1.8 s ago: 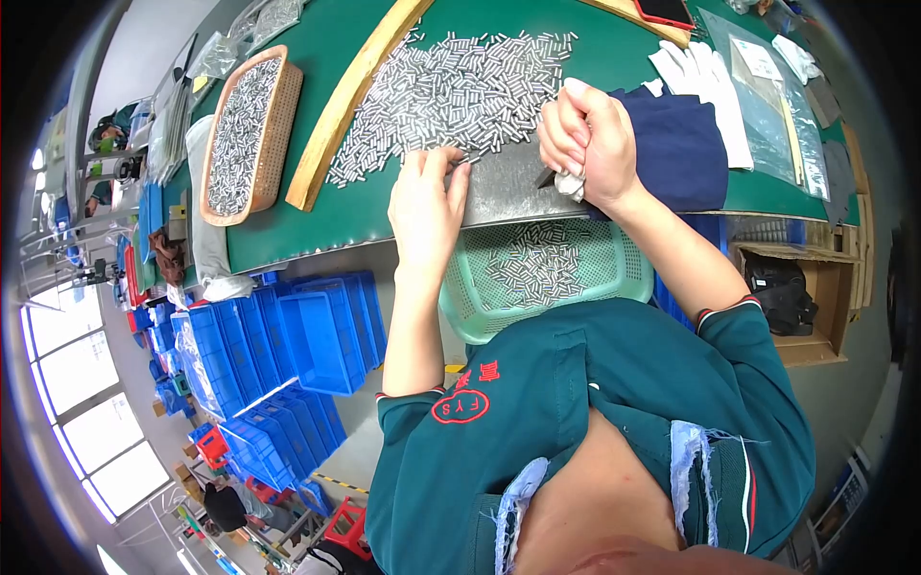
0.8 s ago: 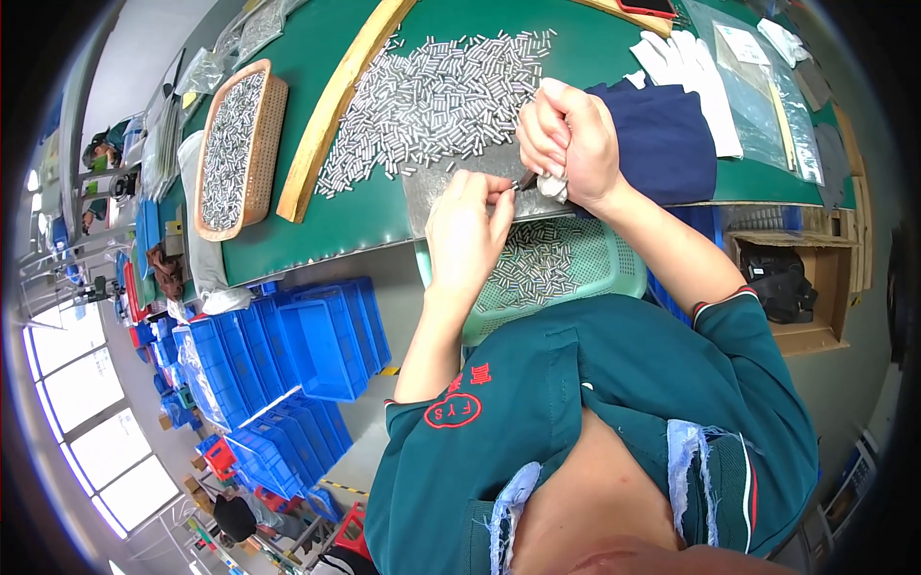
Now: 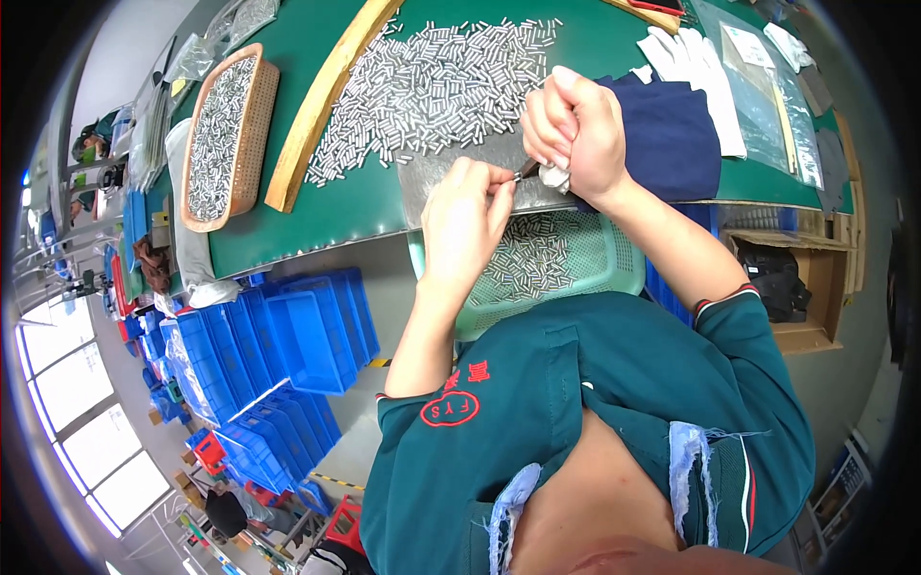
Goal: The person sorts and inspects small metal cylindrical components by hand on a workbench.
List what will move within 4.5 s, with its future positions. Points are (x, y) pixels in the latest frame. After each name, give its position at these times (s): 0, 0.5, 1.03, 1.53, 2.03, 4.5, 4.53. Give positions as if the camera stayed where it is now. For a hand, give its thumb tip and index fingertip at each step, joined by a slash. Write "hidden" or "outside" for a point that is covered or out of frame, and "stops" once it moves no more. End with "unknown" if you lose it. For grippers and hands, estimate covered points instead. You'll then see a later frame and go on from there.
cloth-wrapped deburring blade: (551, 174) (557, 171) (553, 177) (551, 175) (538, 188) (549, 175) (549, 175)
right hand: (563, 75)/(576, 135) (580, 63)/(589, 125) (565, 69)/(579, 128) (562, 70)/(577, 129) (535, 102)/(557, 160) (560, 74)/(571, 132) (561, 73)/(572, 132)

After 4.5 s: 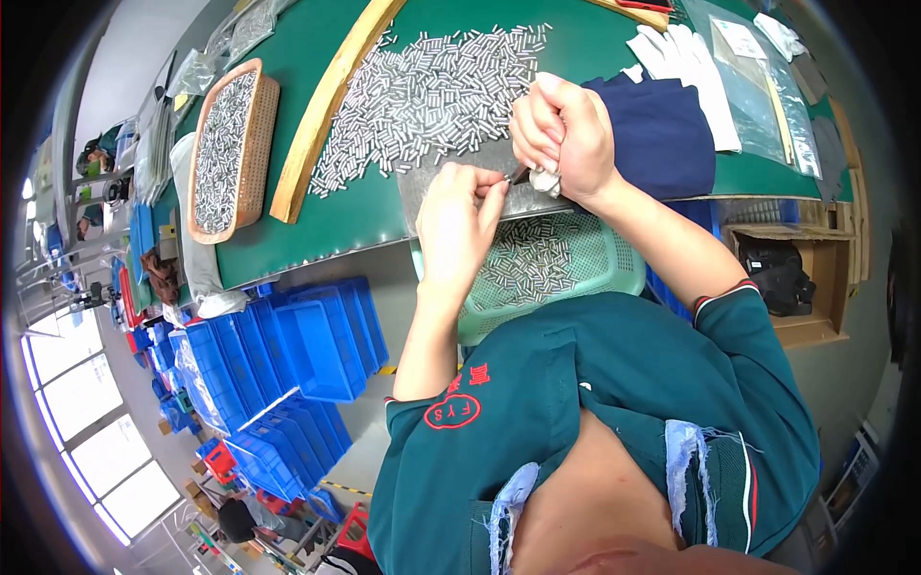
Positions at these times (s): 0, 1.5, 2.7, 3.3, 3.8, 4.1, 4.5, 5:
left hand: (500, 188)/(491, 187) (503, 193)/(498, 185) (502, 197)/(493, 194) (434, 169)/(412, 169) (501, 190)/(494, 186) stops
right hand: (547, 77)/(562, 134) (559, 67)/(569, 125) (529, 91)/(550, 147) unknown

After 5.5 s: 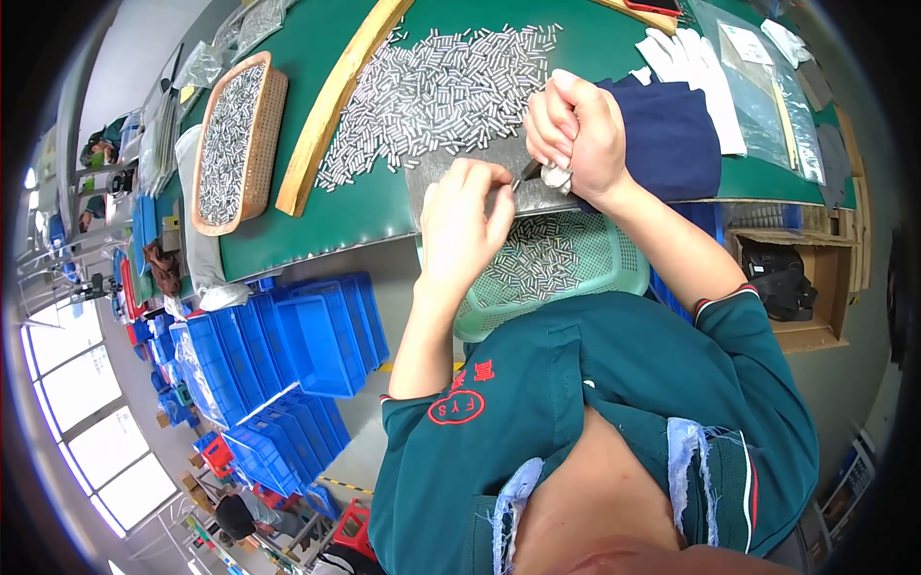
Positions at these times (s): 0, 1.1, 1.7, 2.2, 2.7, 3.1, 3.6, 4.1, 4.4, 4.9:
small metal cylinder: hidden hidden hidden (455, 150) (513, 177) stops
left hand: (507, 191)/(502, 184) (510, 196)/(504, 191) (514, 200)/(508, 195) (444, 159)/(446, 150) (504, 186)/(493, 183) (508, 188)/(497, 188) (509, 187)/(499, 186) (510, 185)/(499, 182) (505, 182)/(512, 176) (505, 189)/(496, 185)
right hand: (563, 74)/(578, 130) (556, 77)/(572, 135) (542, 100)/(558, 152) (552, 81)/(568, 140) (554, 80)/(567, 137) (562, 79)/(573, 135) (568, 69)/(580, 128) (535, 94)/(553, 145) (569, 68)/(577, 128) (559, 77)/(575, 134)

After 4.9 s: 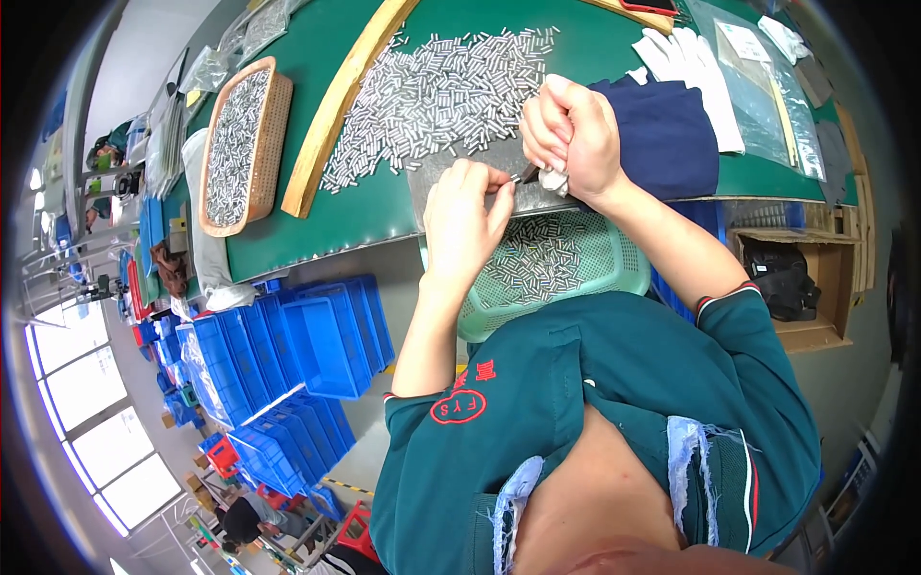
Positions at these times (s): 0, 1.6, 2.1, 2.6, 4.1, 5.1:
cloth-wrapped deburring blade: (550, 178) (548, 178) (546, 178) (549, 178) (581, 104) (578, 99)
small metal cylinder: hidden (455, 152) (454, 155) (517, 176) hidden hidden
left hand: (507, 190)/(498, 187) (461, 159)/(447, 149) (451, 164)/(443, 155) (510, 186)/(500, 185) (554, 142)/(549, 134) (540, 123)/(524, 112)
right hand: (556, 79)/(573, 135) (553, 79)/(570, 135) (553, 80)/(569, 137) (558, 81)/(571, 136) (586, 25)/(604, 62) (583, 18)/(599, 55)

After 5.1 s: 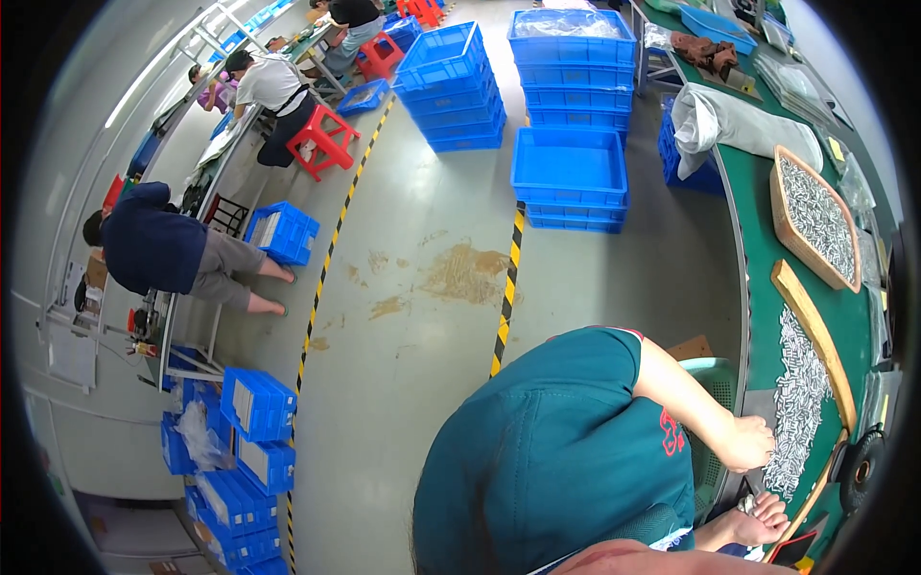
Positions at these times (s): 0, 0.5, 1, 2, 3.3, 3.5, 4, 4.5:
left hand: (740, 468)/(749, 457) (733, 472)/(739, 463) (733, 471)/(737, 467) (733, 474)/(736, 470) (726, 452)/(729, 447) stops
right hand: (786, 520)/(765, 523) (783, 518)/(761, 523) (782, 524)/(757, 526) (781, 524)/(758, 528) (776, 518)/(750, 514) (776, 518)/(751, 515) (777, 505)/(748, 509) (774, 521)/(750, 518)

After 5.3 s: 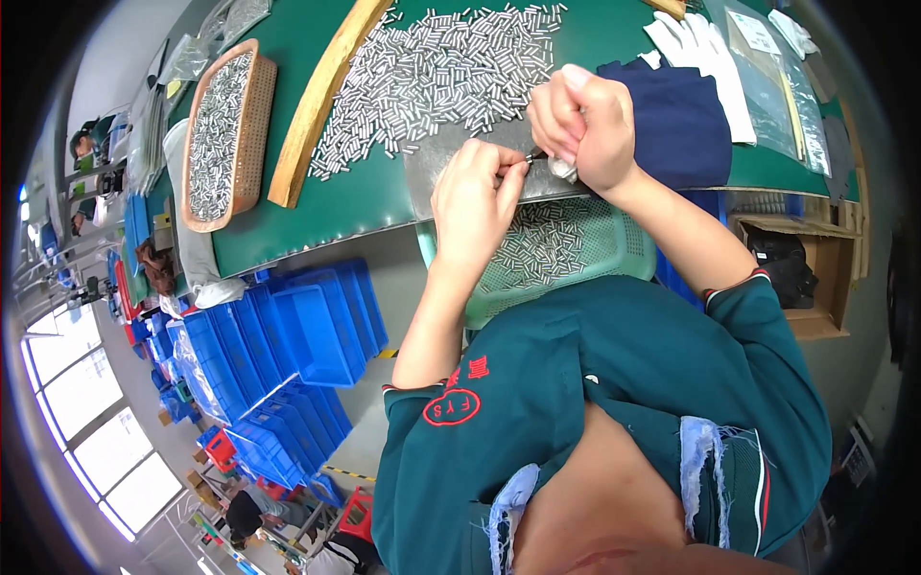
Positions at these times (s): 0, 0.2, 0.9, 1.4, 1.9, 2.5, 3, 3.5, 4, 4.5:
small metal cylinder: (528, 160) (561, 209) hidden hidden hidden hidden hidden hidden hidden hidden
small metal cylinder: hidden hidden (481, 138) (525, 157) stops
left hand: (522, 171)/(513, 169) (542, 201)/(536, 196) (477, 145)/(472, 136) (520, 167)/(506, 168) (519, 169)/(507, 169) (518, 164)/(518, 157) (518, 171)/(507, 166) stops
right hand: (576, 67)/(587, 129) (587, 61)/(594, 122) (590, 50)/(599, 111) (592, 53)/(599, 113) (592, 54)/(597, 115) (595, 54)/(598, 117) (585, 57)/(595, 118) (592, 56)/(602, 118) (579, 58)/(592, 120) (583, 60)/(593, 122)

